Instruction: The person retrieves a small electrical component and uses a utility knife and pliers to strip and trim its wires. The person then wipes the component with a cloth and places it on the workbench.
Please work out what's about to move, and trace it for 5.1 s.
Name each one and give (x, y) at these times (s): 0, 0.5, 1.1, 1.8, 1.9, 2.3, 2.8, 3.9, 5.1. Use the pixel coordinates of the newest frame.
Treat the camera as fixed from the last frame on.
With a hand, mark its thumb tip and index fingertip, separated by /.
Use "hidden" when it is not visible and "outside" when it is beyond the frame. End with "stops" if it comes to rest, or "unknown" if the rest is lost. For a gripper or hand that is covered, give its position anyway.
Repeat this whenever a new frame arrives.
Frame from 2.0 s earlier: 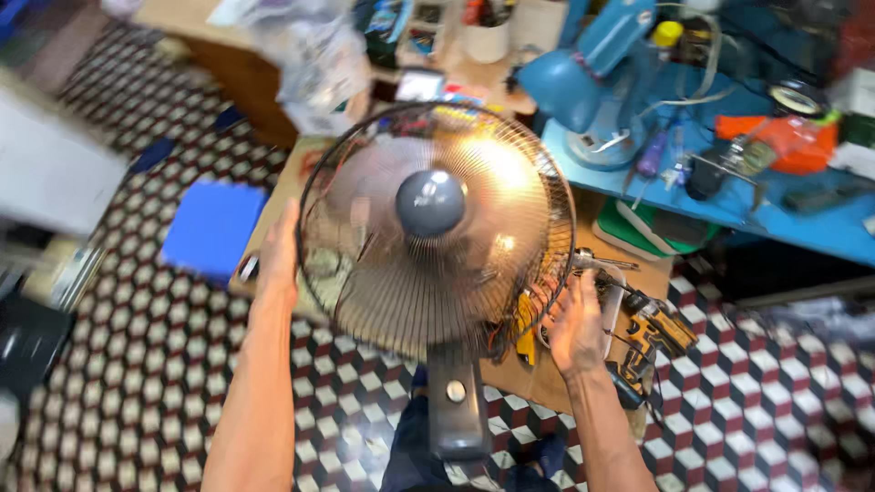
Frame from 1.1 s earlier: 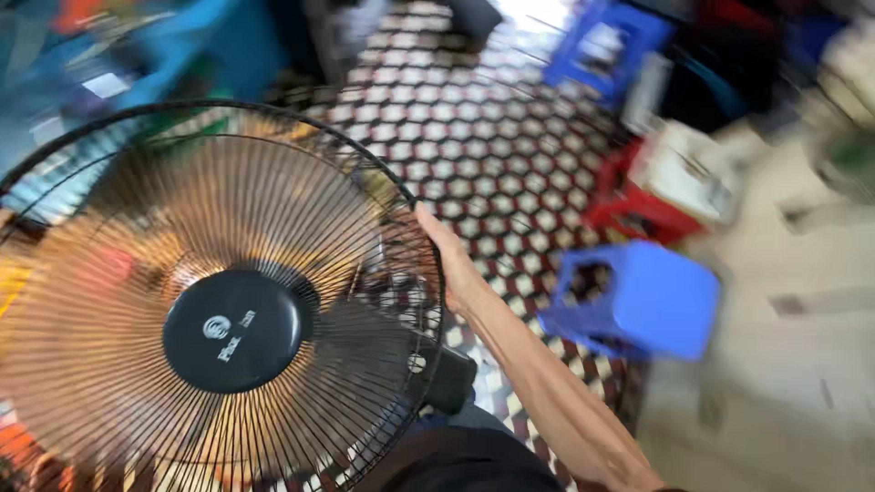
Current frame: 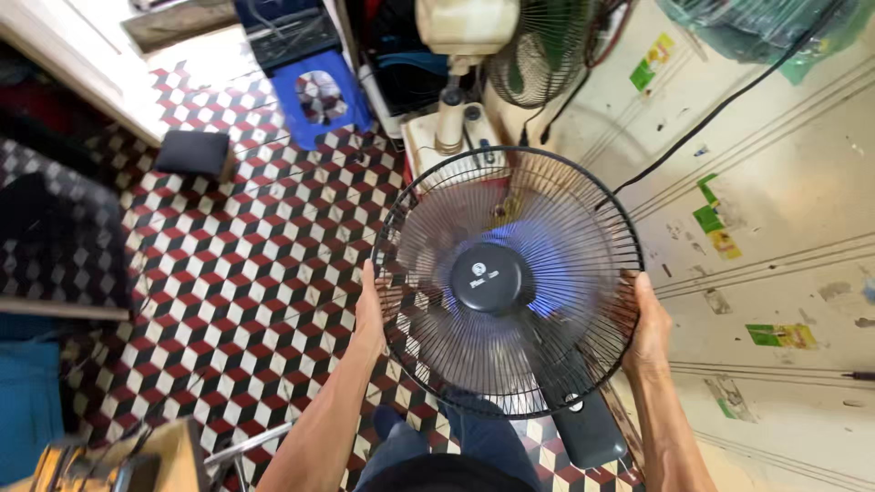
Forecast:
black electric fan: (506, 283) (527, 264) (557, 269) (563, 251) (562, 253) (557, 256) (523, 189) stops
left hand: (366, 266)/(393, 282) (408, 229)/(436, 240) (448, 223)/(468, 231) (464, 198)/(478, 209) (466, 198)/(480, 208) (464, 215)/(472, 224) (421, 279)/(419, 280) outside/(276, 435) outside
right hand: (642, 278)/(618, 275) (618, 238)/(619, 235) (615, 241)/(626, 240) (622, 230)/(632, 230) (622, 230)/(635, 228) (632, 248)/(642, 254) (650, 302)/(648, 305) outside outside

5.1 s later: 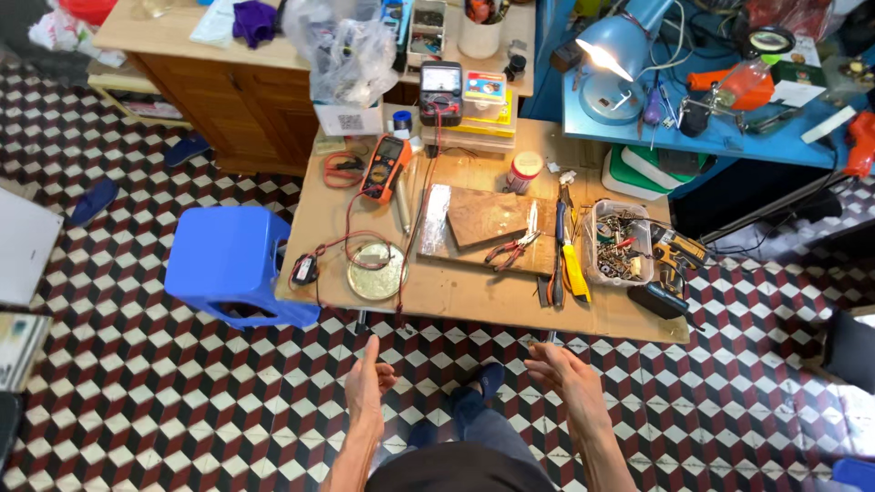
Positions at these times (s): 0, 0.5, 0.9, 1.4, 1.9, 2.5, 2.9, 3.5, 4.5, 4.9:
left hand: (372, 343)/(385, 362) (439, 270)/(452, 294) (482, 245)/(466, 221) (485, 241)/(495, 197) (524, 279)/(533, 242) (709, 319)/(696, 311) outside outside outside outside
right hand: (555, 348)/(536, 350) (586, 280)/(569, 285) (600, 290)/(587, 299) (580, 299)/(566, 309) (631, 334)/(611, 345) outside/(845, 403) outside outside outside outside

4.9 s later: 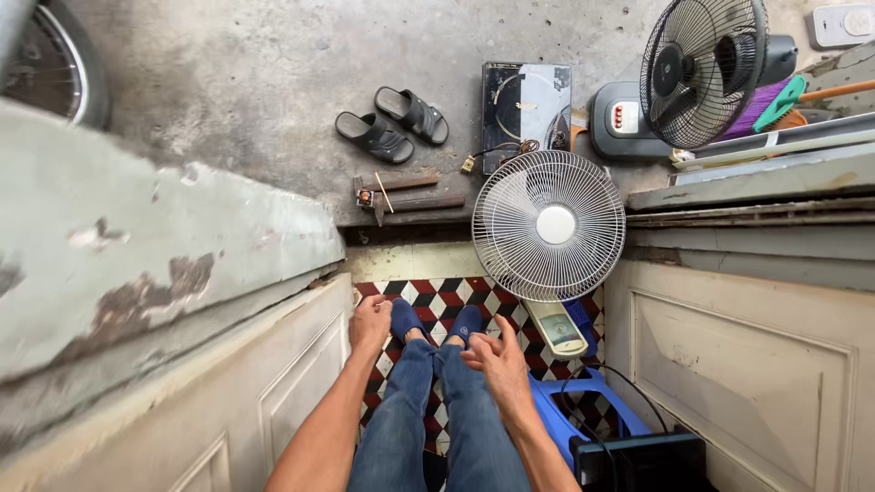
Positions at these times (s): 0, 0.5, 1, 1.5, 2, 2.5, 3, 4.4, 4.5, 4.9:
small copper-coil transformer: (365, 197) (365, 197) (363, 199) (355, 203) (464, 231) (636, 381) outside outside outside outside
left hand: (387, 301)/(380, 296) (387, 221)/(356, 215) (373, 201)/(354, 197) (359, 204)/(351, 205) (443, 229)/(472, 235) (599, 359)/(636, 392) outside outside outside outside
right hand: (474, 337)/(499, 315) (442, 295)/(460, 291) (455, 289)/(467, 286) (459, 291)/(471, 290) (511, 280)/(516, 264) (634, 443)/(705, 398) outside outside outside outside

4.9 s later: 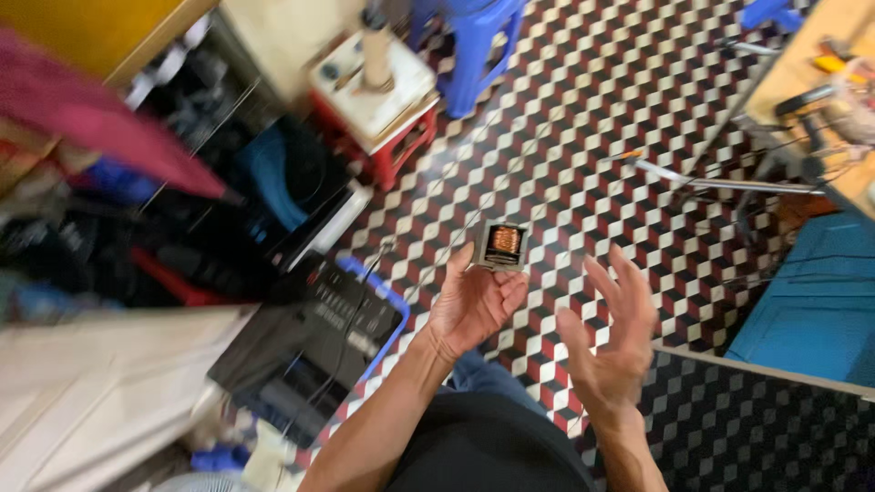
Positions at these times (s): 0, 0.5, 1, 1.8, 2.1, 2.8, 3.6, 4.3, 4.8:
small copper-coil transformer: (502, 246) (669, 85) outside outside outside outside outside outside outside
left hand: (467, 246)/(510, 257) (640, 81)/(665, 101) outside outside outside outside outside outside outside
right hand: (563, 313)/(628, 265) (705, 178)/(762, 149) outside outside outside outside outside outside outside

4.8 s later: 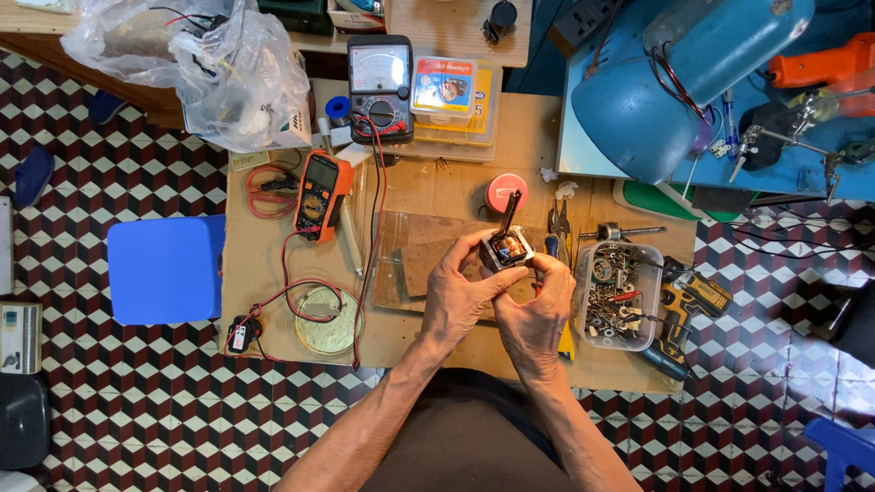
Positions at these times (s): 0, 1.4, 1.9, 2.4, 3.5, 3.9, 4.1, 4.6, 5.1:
small copper-coil transformer: (507, 249) (505, 252) (501, 255) (492, 262) (492, 280) (465, 282) (461, 289) (459, 302) (469, 299)
red and black needle-nose pliers: (537, 288) (537, 288) (537, 288) (537, 288) (537, 288) (537, 288) (540, 290) (533, 277) (508, 279)
yellow utility knife: (566, 340) (566, 340) (566, 340) (566, 340) (566, 340) (566, 340) (566, 340) (566, 340) (557, 311)
left hand: (518, 274)/(498, 235) (515, 275)/(496, 241) (516, 270)/(500, 243) (471, 263)/(495, 258) (495, 283)/(502, 270) (482, 287)/(473, 282) (481, 295)/(466, 290) (484, 308)/(463, 298) (494, 310)/(471, 291)
right hand: (497, 277)/(529, 258) (499, 281)/(528, 261) (497, 277)/(527, 258) (552, 295)/(566, 277) (531, 326)/(531, 318) (559, 342)/(567, 333) (543, 336)/(558, 319) (528, 308)/(530, 303) (544, 333)/(551, 323)

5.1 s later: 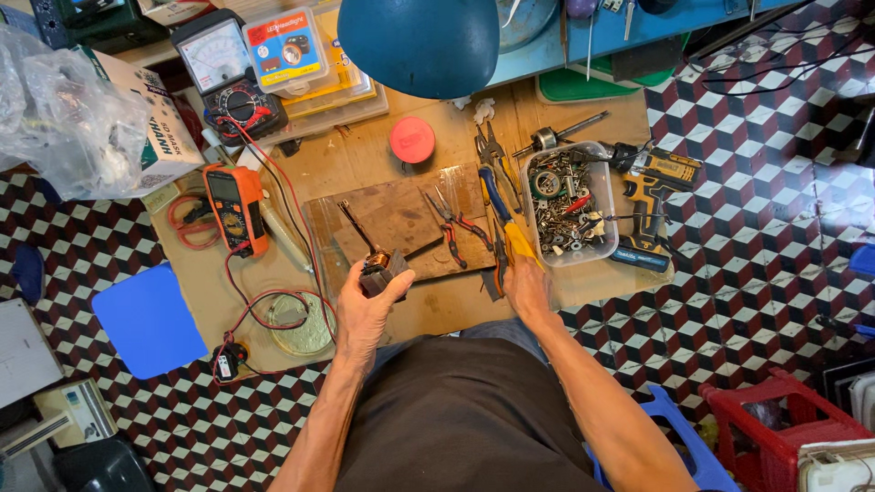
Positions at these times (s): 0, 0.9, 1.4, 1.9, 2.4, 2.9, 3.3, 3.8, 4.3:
small copper-coil transformer: (383, 272) (367, 273) (347, 267) (346, 264) (357, 260) (361, 257) (373, 248) (369, 247) (360, 255)
yellow utility knife: (518, 241) (530, 259) (495, 246) (448, 238) (463, 236) (461, 230) (455, 237) (442, 247) (429, 251)
left hand: (407, 277)/(390, 261) (392, 274)/(372, 257) (372, 267)/(354, 250) (370, 267)/(354, 252) (380, 262)/(358, 243) (383, 260)/(364, 244) (388, 256)/(360, 236) (382, 255)/(354, 234) (365, 254)/(364, 244)
right hand: (510, 267)/(516, 254) (502, 247)/(513, 232) (502, 236)/(511, 218) (466, 212)/(446, 208) (491, 198)/(455, 198) (489, 192)/(452, 192) (482, 207)/(461, 206) (465, 234)/(460, 230) (450, 238)/(447, 232)

